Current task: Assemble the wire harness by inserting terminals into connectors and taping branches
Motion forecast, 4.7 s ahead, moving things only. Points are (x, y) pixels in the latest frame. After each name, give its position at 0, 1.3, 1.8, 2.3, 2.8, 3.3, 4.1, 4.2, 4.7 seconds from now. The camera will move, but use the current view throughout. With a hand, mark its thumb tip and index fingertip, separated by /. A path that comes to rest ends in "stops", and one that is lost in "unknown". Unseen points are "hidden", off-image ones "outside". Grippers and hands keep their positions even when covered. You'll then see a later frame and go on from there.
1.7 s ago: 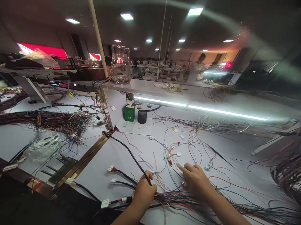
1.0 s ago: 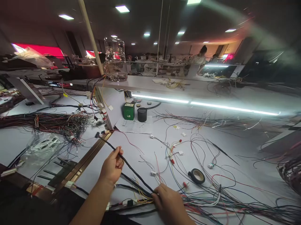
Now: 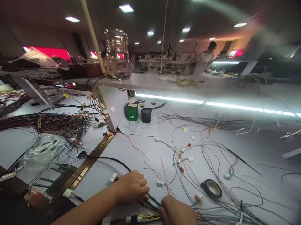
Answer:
multicolored wire harness with black branches and white connectors: (162, 214) (174, 218) (174, 218) (174, 218) (160, 215) (173, 213) (168, 213) (169, 214) (174, 217)
right hand: (163, 207)/(164, 208) outside outside outside (166, 218)/(158, 209) (167, 206)/(168, 210) (176, 224)/(170, 214) (177, 224)/(169, 213) (208, 211)/(201, 193)

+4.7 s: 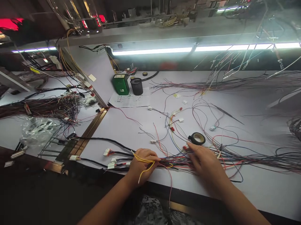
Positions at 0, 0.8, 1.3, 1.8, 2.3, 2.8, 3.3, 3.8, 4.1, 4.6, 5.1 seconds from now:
multicolored wire harness with black branches and white connectors: (164, 162) (163, 161) (170, 162) (168, 160) (167, 162) (165, 163) (166, 164) (167, 164) (170, 162) (167, 163) (165, 163)
left hand: (157, 161)/(161, 161) (159, 160)/(160, 151) (166, 161)/(165, 161) (165, 155)/(163, 155) (163, 158)/(166, 152) (161, 152)/(165, 145) (162, 163)/(166, 155) (161, 156)/(160, 161) (161, 156)/(163, 157) (160, 156)/(164, 157) (159, 163)/(167, 153)
right hand: (191, 154)/(186, 143) (187, 144)/(186, 139) (179, 136)/(177, 135) (185, 150)/(177, 149) (184, 144)/(177, 144) (173, 158)/(170, 158) (176, 165)/(175, 164) (181, 165)/(177, 165) (193, 159)/(189, 154) (176, 167)/(174, 164) (171, 159)/(173, 162)

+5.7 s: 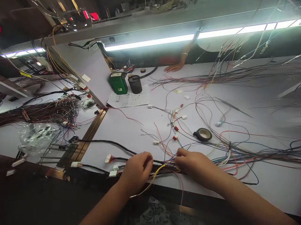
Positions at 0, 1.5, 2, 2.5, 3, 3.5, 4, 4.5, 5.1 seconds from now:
left hand: (151, 160)/(152, 163) (158, 165)/(165, 171) (159, 166)/(165, 169) (159, 165)/(165, 169) (158, 165)/(164, 165) (158, 166)/(163, 167) (164, 166)/(167, 170) (159, 161)/(164, 160) (159, 161)/(164, 161)
right hand: (183, 164)/(181, 168) (180, 163)/(179, 166) (177, 164)/(172, 164) (178, 170)/(169, 168) (178, 162)/(174, 164) (177, 163)/(172, 160) (177, 152)/(173, 151) (178, 164)/(172, 151) (178, 160)/(168, 152)

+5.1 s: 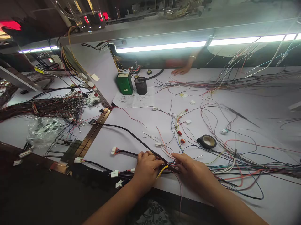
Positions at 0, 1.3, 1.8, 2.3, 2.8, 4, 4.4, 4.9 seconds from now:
multicolored wire harness with black branches and white connectors: (171, 167) (169, 165) (170, 167) (172, 169) (173, 170) (169, 169) (169, 167) (165, 168)
left hand: (160, 164)/(166, 164) (156, 167)/(157, 164) (156, 168)/(158, 167) (161, 164)/(162, 158) (167, 171)/(172, 170) (152, 169)/(151, 172) (142, 161)/(142, 164) (140, 150)/(142, 154)
right hand: (181, 165)/(171, 156) (178, 162)/(173, 152) (177, 162)/(173, 152) (178, 164)/(174, 153) (176, 165)/(173, 151) (172, 172)/(169, 169) (173, 171)/(168, 159) (165, 156)/(163, 154)

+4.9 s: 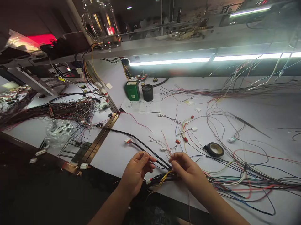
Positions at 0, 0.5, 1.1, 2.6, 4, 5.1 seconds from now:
multicolored wire harness with black branches and white connectors: (173, 173) (171, 172) (172, 174) (173, 173) (158, 177) (161, 176)
left hand: (149, 153)/(150, 158) (143, 156)/(144, 159) (146, 161)/(151, 163) (158, 161)/(159, 161) (138, 165)/(140, 160) (143, 166)/(146, 164)
right hand: (173, 161)/(170, 160) (168, 165)/(166, 162) (168, 163)/(166, 155) (170, 156)/(165, 157) (149, 170)/(148, 172) (152, 168)/(150, 169)

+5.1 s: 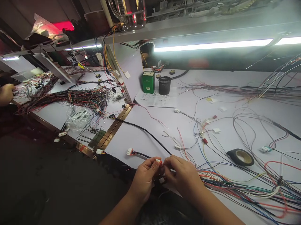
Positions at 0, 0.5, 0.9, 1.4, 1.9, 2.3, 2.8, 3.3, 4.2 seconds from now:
multicolored wire harness with black branches and white connectors: (178, 175) (186, 175) (186, 171) (186, 171) (189, 167) (188, 168) (184, 172) (187, 168) (187, 170)
left hand: (159, 162)/(161, 160) (160, 159)/(158, 155) (159, 152)/(158, 151) (158, 144)/(157, 145) (158, 146)/(157, 146) (158, 142)/(155, 143) (164, 144)/(163, 142) (163, 144)/(162, 142) (159, 142)/(157, 143)
right hand: (168, 165)/(166, 166) (163, 171)/(159, 160) (176, 165)/(169, 162) (180, 164)/(176, 156) (187, 166)/(181, 158) (188, 165)/(181, 158) (174, 167)/(170, 150) (180, 162)/(178, 153) (185, 168)/(182, 163)

